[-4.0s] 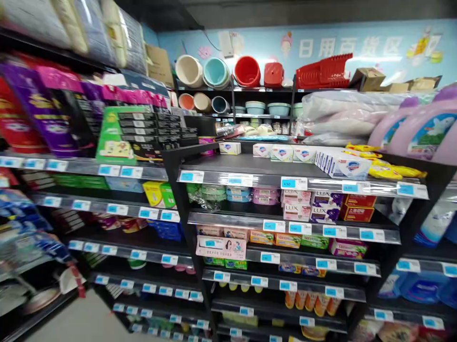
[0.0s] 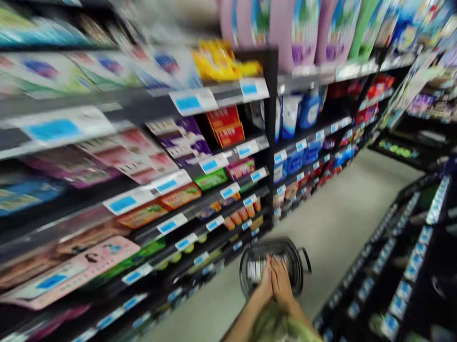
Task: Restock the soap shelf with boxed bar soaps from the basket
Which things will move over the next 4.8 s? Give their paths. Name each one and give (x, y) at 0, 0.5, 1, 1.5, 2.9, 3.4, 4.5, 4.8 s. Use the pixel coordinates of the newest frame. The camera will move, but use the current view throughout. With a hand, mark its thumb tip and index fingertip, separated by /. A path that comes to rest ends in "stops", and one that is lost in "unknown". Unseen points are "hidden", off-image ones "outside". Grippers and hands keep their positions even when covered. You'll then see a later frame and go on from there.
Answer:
white and yellow boxed bar soap: hidden (273, 280) (273, 280) (273, 280) (276, 267) (250, 270) outside outside
right hand: (272, 271)/(270, 261) (310, 302)/(313, 308) (276, 275)/(277, 273) (274, 274)/(274, 274) (280, 267)/(280, 260) (255, 282)/(261, 255) outside outside

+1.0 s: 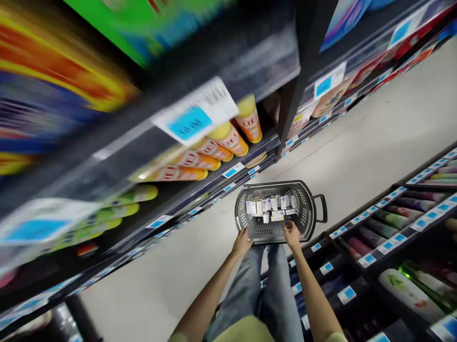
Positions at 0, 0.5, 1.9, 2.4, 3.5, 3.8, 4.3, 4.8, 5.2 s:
white and yellow boxed bar soap: (277, 216) (277, 216) (290, 242) outside hidden hidden hidden hidden hidden
left hand: (251, 238)/(252, 227) (258, 211)/(262, 200) (275, 247)/(276, 235) unknown
right hand: (285, 225)/(285, 221) (280, 214)/(280, 212) (303, 265)/(303, 248) unknown

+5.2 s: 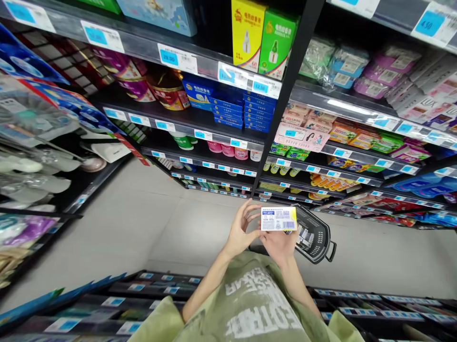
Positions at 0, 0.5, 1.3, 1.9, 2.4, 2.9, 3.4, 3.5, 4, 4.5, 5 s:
white and yellow boxed bar soap: (278, 219) (273, 220) (272, 220) (271, 223) (271, 224) (271, 226) (271, 227) (271, 227) (268, 229) (267, 224) (269, 219)
left hand: (264, 231)/(251, 200) (261, 238)/(252, 206) (261, 235)/(251, 207) (260, 237)/(251, 209) (260, 239)/(252, 211) (260, 240)/(252, 214) (260, 242)/(252, 215) (260, 242)/(253, 216) (261, 242)/(253, 217) (253, 236)/(253, 221) (253, 229)/(252, 221)
right hand: (294, 221)/(266, 214) (285, 219)/(266, 215) (285, 218)/(264, 216) (283, 219)/(264, 217) (284, 221)/(264, 219) (285, 224)/(264, 220) (284, 225)/(263, 222) (285, 225)/(263, 222) (279, 236)/(269, 221) (257, 239)/(285, 228) (258, 234)/(290, 220)

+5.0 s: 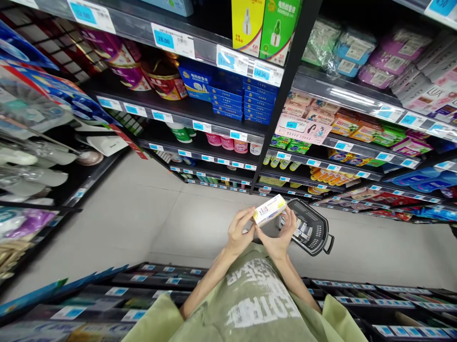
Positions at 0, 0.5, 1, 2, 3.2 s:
left hand: (253, 220)/(253, 212) (252, 222)/(256, 224) (252, 221)/(258, 223) (251, 211)/(250, 203) (254, 215)/(260, 221)
right hand: (259, 225)/(291, 211) (258, 223)/(286, 208) (259, 223)/(287, 208) (268, 218)/(282, 203) (281, 217)/(283, 204)

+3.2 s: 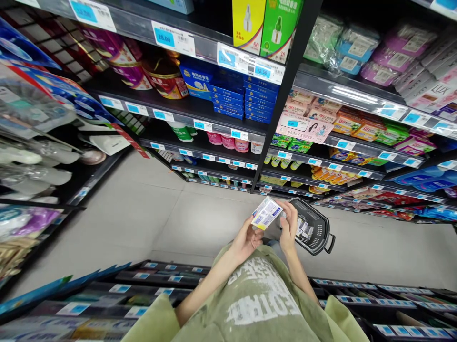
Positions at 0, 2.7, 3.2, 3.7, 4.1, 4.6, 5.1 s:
white and yellow boxed bar soap: (266, 214) outside outside outside hidden hidden hidden
right hand: (282, 216)/(284, 203) outside outside (343, 162)/(338, 154) (324, 212)/(311, 210) (332, 244)/(327, 245) (304, 227)/(303, 226)

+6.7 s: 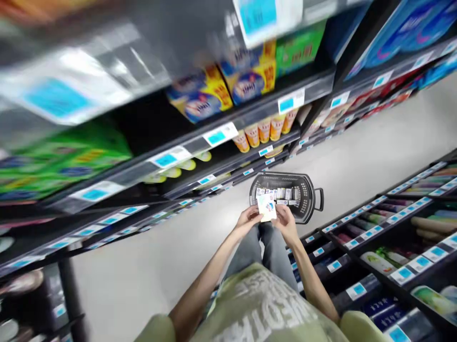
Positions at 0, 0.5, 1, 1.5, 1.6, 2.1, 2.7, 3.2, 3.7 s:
white and green boxed bar soap: (266, 207) (230, 291) outside hidden hidden hidden hidden hidden hidden
left hand: (263, 213)/(262, 205) (228, 317)/(208, 251) outside unknown
right hand: (272, 218)/(277, 206) (253, 281)/(253, 256) outside outside outside outside unknown

